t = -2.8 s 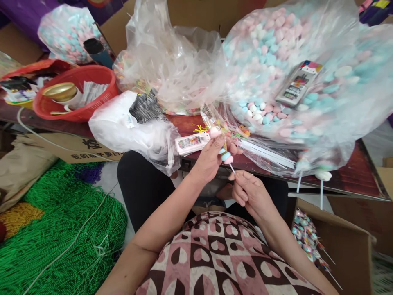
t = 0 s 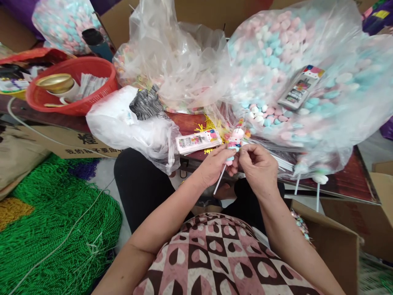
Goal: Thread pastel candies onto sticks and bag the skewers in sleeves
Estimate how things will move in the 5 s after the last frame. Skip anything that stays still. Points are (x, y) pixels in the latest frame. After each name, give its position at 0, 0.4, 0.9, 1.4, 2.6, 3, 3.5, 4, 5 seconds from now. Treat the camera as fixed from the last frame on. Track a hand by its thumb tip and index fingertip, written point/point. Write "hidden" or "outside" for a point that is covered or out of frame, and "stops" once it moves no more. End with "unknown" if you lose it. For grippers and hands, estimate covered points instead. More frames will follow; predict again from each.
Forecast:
pastel candy skewer with printed clear sleeve: (233, 148) (233, 146) (233, 145) (235, 146) (228, 138) (227, 137) (225, 139) (230, 136) (227, 137)
left hand: (238, 150)/(237, 155) (234, 149)/(231, 156) (236, 151)/(235, 156) (234, 151)/(238, 150) (229, 140)/(225, 140) (218, 141)/(220, 141) (217, 147)/(219, 152) (222, 147)/(223, 151) (238, 149)/(235, 146)
right hand: (240, 150)/(239, 152) (239, 154)/(240, 158) (240, 152)/(237, 147) (241, 154)/(238, 155) (230, 166)/(226, 167) (230, 167)/(227, 168) (231, 167)/(227, 165) (236, 163)/(229, 163) (230, 165)/(222, 164)

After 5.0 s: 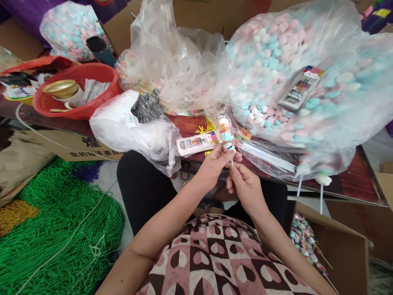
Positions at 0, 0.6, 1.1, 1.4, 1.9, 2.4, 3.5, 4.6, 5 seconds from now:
pastel candy skewer with printed clear sleeve: (227, 138) (230, 145) (232, 146) (231, 147) (233, 148) (234, 147) (229, 146) (223, 133) (221, 133)
left hand: (238, 151)/(236, 148) (235, 157)/(233, 160) (235, 158)/(233, 162) (235, 158)/(233, 162) (235, 158)/(233, 163) (230, 156)/(232, 163) (234, 155)/(233, 157) (227, 148)/(220, 144) (224, 147)/(224, 145)
right hand: (230, 166)/(223, 166) (237, 153)/(234, 149) (239, 153)/(233, 151) (239, 154)/(234, 150) (240, 153)/(235, 154) (233, 156)/(236, 159) (236, 154)/(233, 154) (223, 166)/(217, 168) (227, 164)/(221, 162)

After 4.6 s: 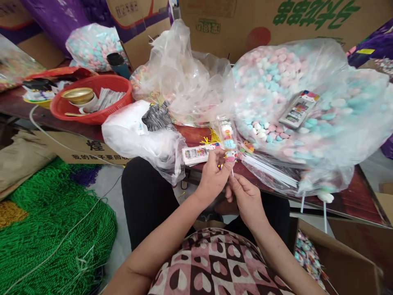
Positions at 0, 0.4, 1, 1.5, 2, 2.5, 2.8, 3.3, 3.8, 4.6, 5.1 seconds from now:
pastel candy skewer with printed clear sleeve: (229, 145) (227, 145) (231, 142) (222, 136) (214, 149) (221, 147) (209, 146) (216, 150) (221, 154) (218, 152) (214, 158)
left hand: (233, 159)/(226, 155) (230, 158)/(230, 156) (225, 157)/(228, 157) (223, 157)/(225, 159) (214, 138)/(211, 138) (228, 136)/(224, 136) (211, 131)/(218, 139) (214, 136)/(227, 141) (220, 142)/(230, 145) (219, 144)/(227, 144) (201, 138)/(210, 137)
right hand: (228, 177)/(222, 178) (232, 176)/(226, 173) (234, 173)/(228, 169) (235, 166)/(227, 160) (237, 166)/(230, 160) (232, 155)/(226, 154) (215, 159)/(209, 158) (221, 160)/(218, 158) (227, 162)/(222, 161) (228, 167)/(226, 157) (228, 178)/(222, 175)

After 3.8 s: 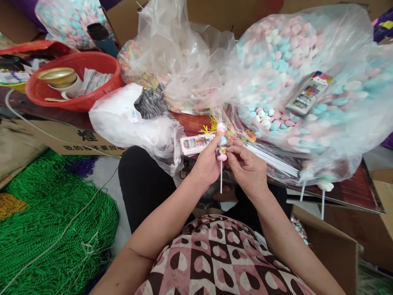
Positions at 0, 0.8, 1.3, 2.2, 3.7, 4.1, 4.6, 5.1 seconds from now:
pastel candy skewer with printed clear sleeve: (222, 143) (219, 141) (215, 148) (216, 147) (228, 139) (231, 136) (234, 136) (239, 133)
left hand: (222, 131)/(232, 133) (221, 132)/(229, 133) (201, 126)/(210, 125) (208, 128)/(221, 133) (227, 152)/(230, 156) (230, 155)/(232, 159) (236, 158)/(236, 162) (241, 155)/(238, 163)
right hand: (229, 153)/(223, 151) (229, 157)/(227, 147) (229, 169)/(223, 165) (226, 167)/(219, 168) (238, 164)/(231, 156) (239, 159)/(230, 159) (242, 159)/(237, 164) (244, 162)/(239, 171)

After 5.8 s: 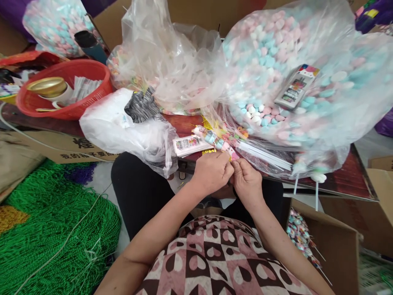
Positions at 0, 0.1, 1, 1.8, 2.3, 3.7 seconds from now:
pastel candy skewer with printed clear sleeve: (217, 142) (217, 141) (217, 142) (252, 161) (255, 154) (172, 131)
left hand: (225, 161)/(226, 166) (227, 162)/(227, 166) (233, 149)/(232, 150) (261, 180)/(246, 192) (242, 169)/(238, 174) (178, 130)/(182, 142)
right hand: (232, 161)/(231, 173) (233, 161)/(230, 168) (228, 167)/(222, 161) (251, 164)/(243, 153) (245, 156)/(248, 151) (213, 122)/(213, 127)

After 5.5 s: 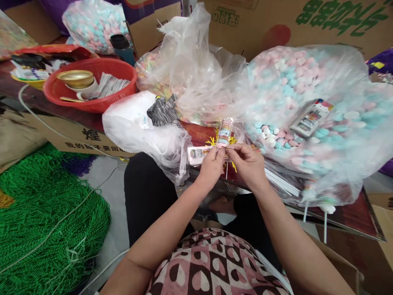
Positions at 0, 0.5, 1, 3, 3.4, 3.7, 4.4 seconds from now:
pastel candy skewer with printed clear sleeve: (224, 138) (229, 139) (229, 141) (245, 144) (235, 143) (237, 146) (244, 144)
gold twist tie: (226, 148) (229, 152) (230, 155) (238, 164) (235, 161) (233, 161) (237, 165)
right hand: (231, 148)/(228, 146) (232, 153)/(226, 152) (233, 156)/(230, 154) (240, 158)/(239, 162) (238, 163)/(236, 161) (234, 163)/(228, 157) (240, 160)/(238, 165)

